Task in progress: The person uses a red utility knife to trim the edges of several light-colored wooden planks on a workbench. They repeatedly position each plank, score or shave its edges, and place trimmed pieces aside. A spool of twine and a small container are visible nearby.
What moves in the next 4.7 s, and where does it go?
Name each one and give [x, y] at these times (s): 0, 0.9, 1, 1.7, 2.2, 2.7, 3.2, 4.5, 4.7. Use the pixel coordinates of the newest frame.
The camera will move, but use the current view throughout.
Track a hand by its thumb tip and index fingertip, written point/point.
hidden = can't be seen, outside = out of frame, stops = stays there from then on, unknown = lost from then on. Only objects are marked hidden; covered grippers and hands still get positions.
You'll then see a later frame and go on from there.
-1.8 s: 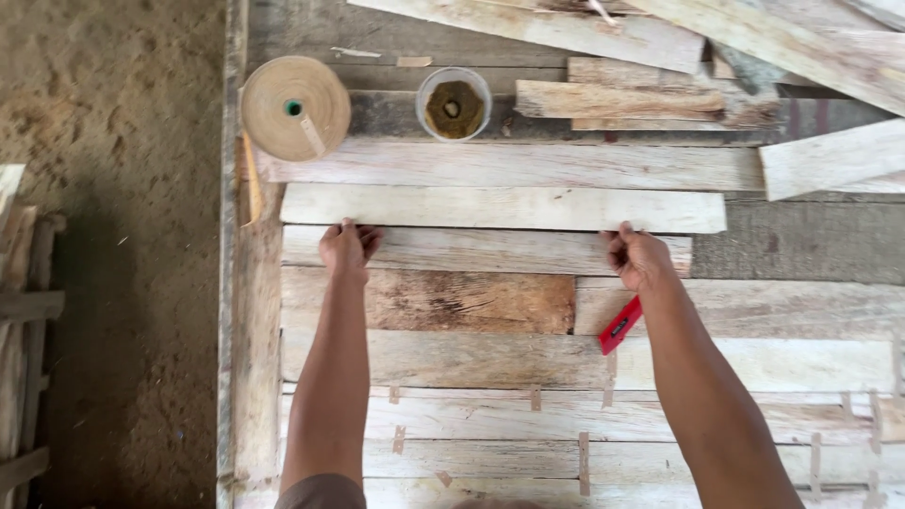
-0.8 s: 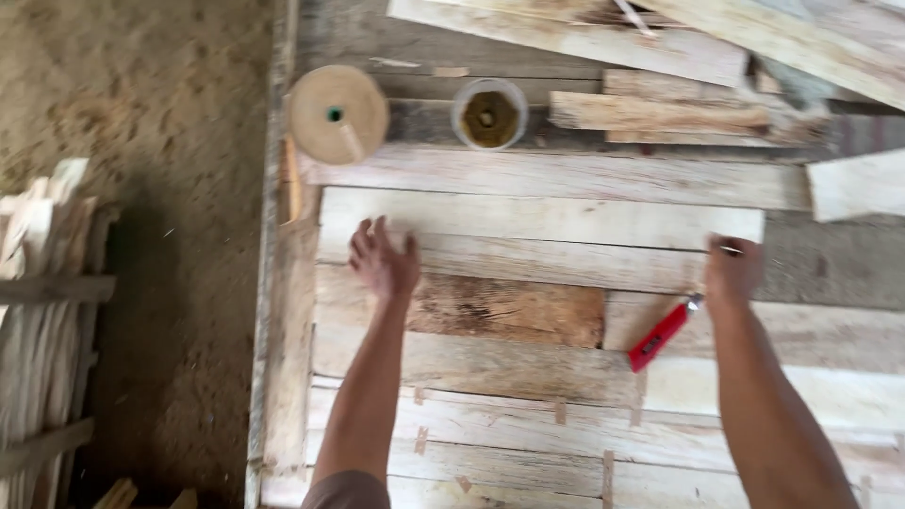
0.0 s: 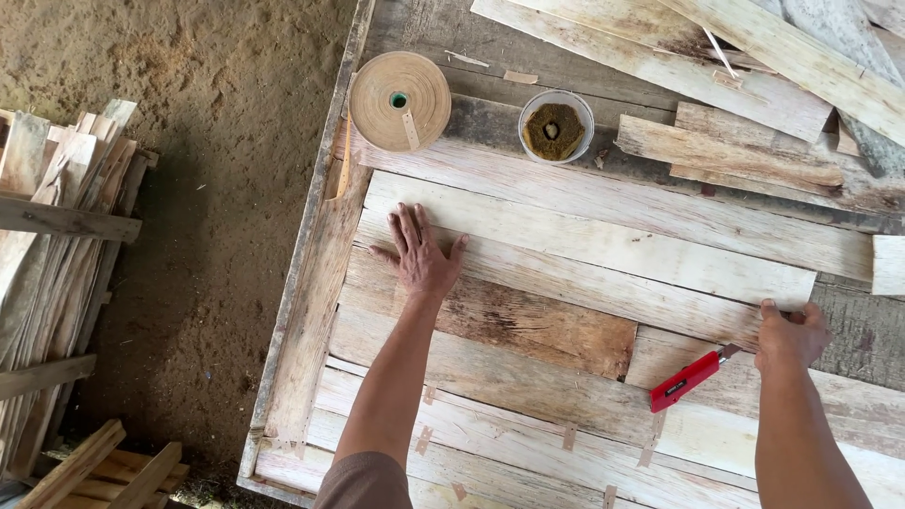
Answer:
red utility knife: [689, 378] [687, 377] [690, 380] [574, 267] [552, 257] [545, 253] [545, 257] [532, 246] [460, 218]
left hand: [464, 237]/[413, 204] [441, 241]/[391, 218] [441, 244]/[391, 221] [453, 238]/[397, 216] [451, 239]/[395, 214] [445, 240]/[396, 216] [451, 260]/[406, 222] [386, 234]/[380, 189] [383, 236]/[379, 189]
right hand: [767, 301]/[798, 302] [694, 353]/[734, 362] [690, 354]/[727, 360] [553, 259]/[559, 226] [540, 251]/[545, 224] [543, 250]/[549, 226] [543, 253]/[551, 226] [549, 251]/[553, 226] [482, 237]/[490, 219]

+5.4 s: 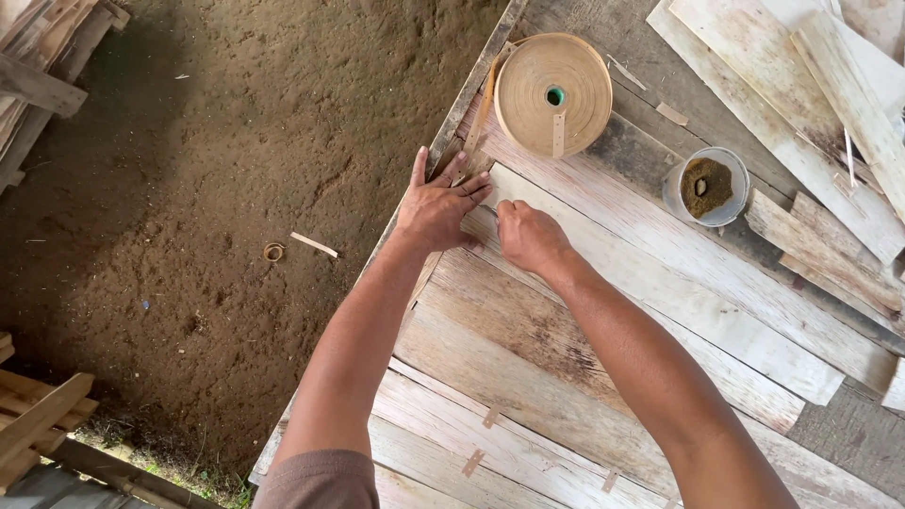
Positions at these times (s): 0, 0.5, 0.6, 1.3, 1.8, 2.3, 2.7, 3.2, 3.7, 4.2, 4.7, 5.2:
red utility knife: [506, 219] [501, 216] [499, 215] [496, 209] [500, 213] [504, 215] [509, 219] [520, 225] [532, 233] [541, 234] [539, 233] [552, 240]
left hand: [481, 248]/[491, 190] [482, 248]/[491, 190] [483, 250]/[491, 190] [486, 252]/[492, 191] [485, 250]/[492, 192] [486, 250]/[493, 190] [484, 248]/[494, 190] [483, 249]/[493, 190] [485, 250]/[494, 190] [480, 236]/[499, 184] [521, 238]/[531, 204] [523, 239]/[531, 206]
right hand: [506, 224]/[508, 227] [506, 223]/[506, 225] [508, 221]/[507, 224] [506, 221]/[508, 222] [514, 222]/[516, 221] [520, 226]/[522, 226] [523, 231]/[525, 228] [531, 234]/[537, 236] [545, 242]/[548, 247] [552, 247]/[553, 245] [547, 245]/[553, 241] [566, 254]/[570, 249]

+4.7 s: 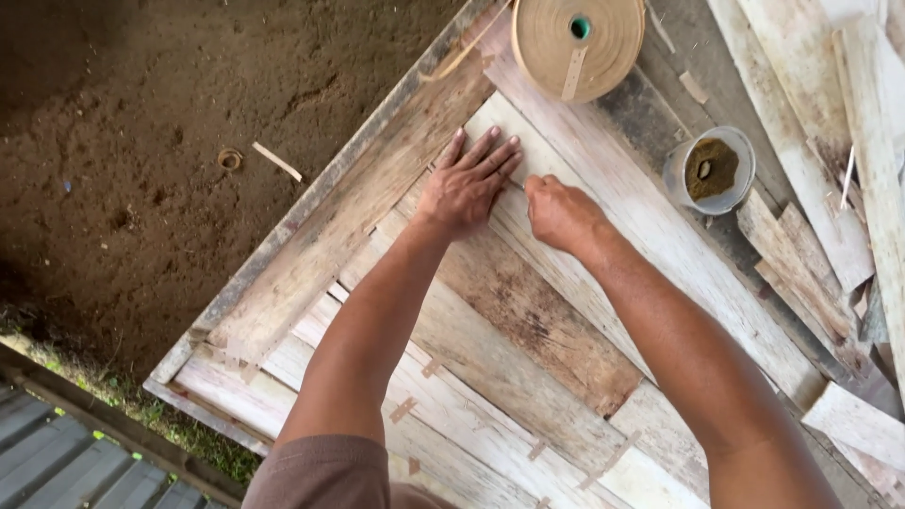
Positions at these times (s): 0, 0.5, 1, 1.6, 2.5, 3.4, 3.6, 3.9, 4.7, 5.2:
red utility knife: [525, 189] [538, 200] [551, 214] [569, 230] [586, 247] [605, 267] [631, 286] [602, 263] [602, 237] [564, 203]
left hand: [505, 189]/[524, 153] [508, 191]/[525, 155] [510, 194]/[527, 156] [508, 192]/[527, 154] [507, 191]/[527, 156] [506, 191]/[528, 154] [506, 196]/[529, 159] [480, 166]/[479, 146] [463, 157]/[458, 128] [470, 144]/[458, 131]
right hand: [531, 204]/[538, 202] [549, 217]/[554, 214] [562, 227]/[566, 229] [575, 242]/[580, 246] [594, 261]/[595, 259] [612, 284]/[615, 282] [638, 298]/[646, 303] [588, 270]/[597, 258] [567, 214]/[574, 189] [556, 214]/[567, 191]

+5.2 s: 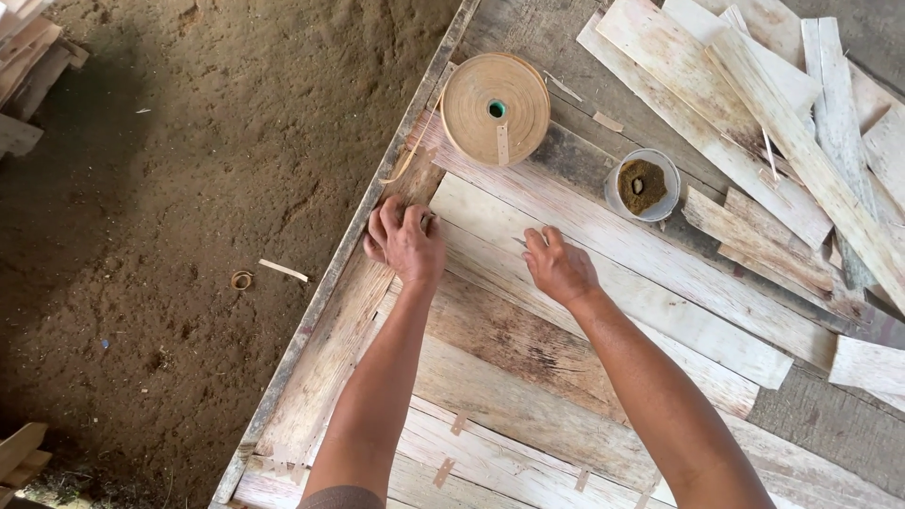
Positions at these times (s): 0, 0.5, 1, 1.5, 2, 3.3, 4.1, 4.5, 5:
red utility knife: [532, 247] [526, 247] [525, 262] [521, 249] [515, 251] [506, 235] [507, 235] [488, 226] [481, 222]
pale grained plank with reddish end: [573, 305] [573, 305] [575, 309] [582, 310] [582, 310] [575, 309] [581, 309] [582, 307] [588, 320]
left hand: [437, 222]/[424, 215] [443, 223]/[441, 211] [463, 254]/[455, 226] [458, 251]/[455, 230] [446, 247]/[442, 217] [441, 239]/[433, 206] stops
right hand: [527, 258]/[530, 237] [518, 262]/[523, 238] [503, 284]/[521, 262] [500, 264]/[517, 261] [489, 250]/[493, 253] [493, 251]/[509, 256] [497, 249]/[506, 257] [471, 245]/[468, 232] [462, 238]/[463, 233]

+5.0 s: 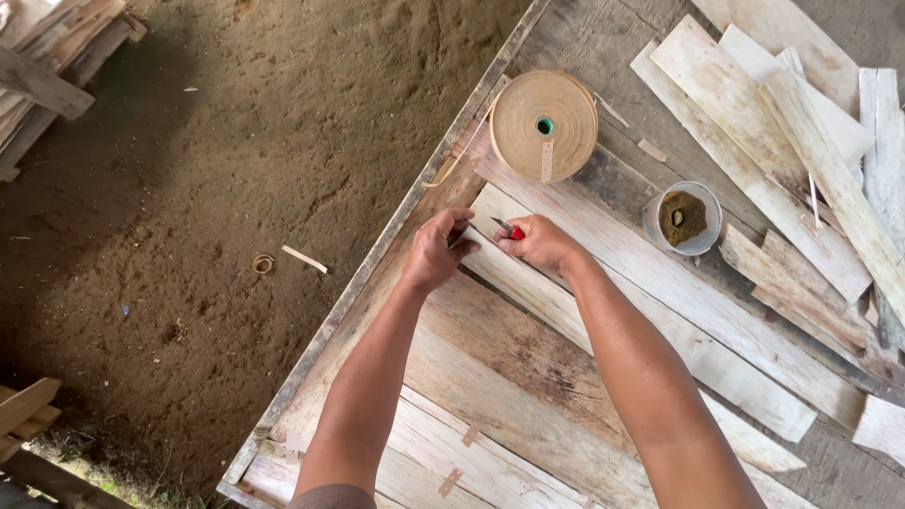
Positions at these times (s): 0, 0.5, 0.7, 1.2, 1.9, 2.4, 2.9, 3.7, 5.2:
red utility knife: [516, 233] [540, 221] [603, 191] [677, 268] [741, 325] [658, 388] [652, 386] [669, 374] [656, 368]
smooth white wooden plank: [642, 308] [642, 308] [642, 308] [642, 308] [642, 308] [642, 308] [639, 318] [651, 320] [658, 326]
pale grained plank with reddish end: [615, 344] [611, 343] [610, 341] [618, 346] [620, 351] [633, 359] [619, 352] stops
thin wood sliver: [518, 263] [538, 242] [580, 219] [639, 253] [723, 259] [778, 262] stops
left hand: [480, 250]/[471, 217] [476, 249]/[479, 231] [475, 248]/[483, 235] [472, 241]/[478, 227] [587, 289]/[595, 273] [522, 316]/[532, 269] [528, 308]/[529, 264] [526, 307]/[544, 265] [540, 299]/[546, 267]
right hand: [496, 247]/[497, 242] [516, 226]/[520, 227] [585, 183]/[586, 187] [683, 227]/[682, 231] [783, 318]/[781, 318] [631, 365]/[643, 346] [631, 372]/[646, 345] [644, 346]/[662, 318] [634, 343]/[659, 322]

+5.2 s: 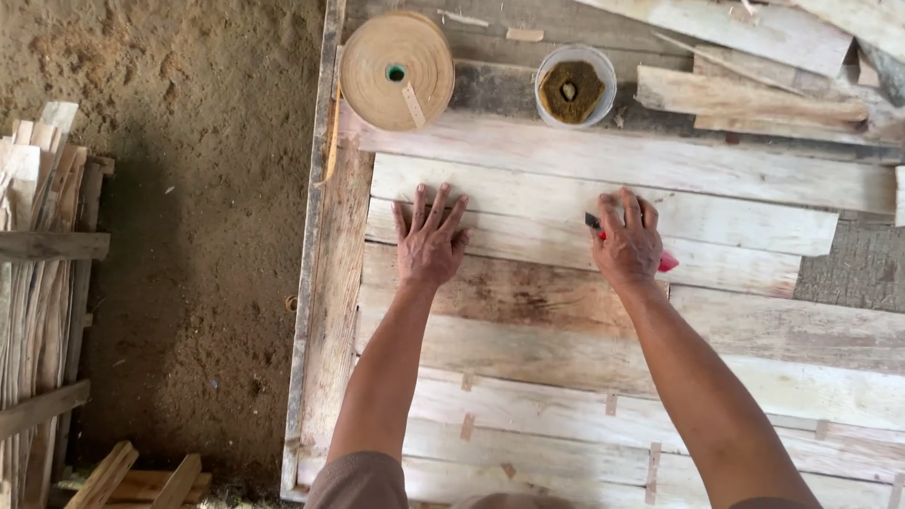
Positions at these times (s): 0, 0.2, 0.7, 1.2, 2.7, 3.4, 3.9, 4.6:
red utility knife: [622, 243] [625, 251] [619, 281] [619, 279] [634, 335] [661, 347] stops
left hand: [471, 230]/[466, 198] [481, 247]/[463, 202] [488, 276]/[467, 226] [485, 274]/[466, 222] [529, 326]/[523, 263] [544, 322]/[528, 262] [545, 324]/[529, 265] [504, 307]/[495, 247]
right hand: [594, 228]/[605, 197] [597, 233]/[602, 199] [590, 271]/[589, 231] [584, 269]/[587, 228] [608, 326]/[619, 281] [643, 339]/[655, 310] [635, 337]/[655, 310] [634, 337]/[656, 309]

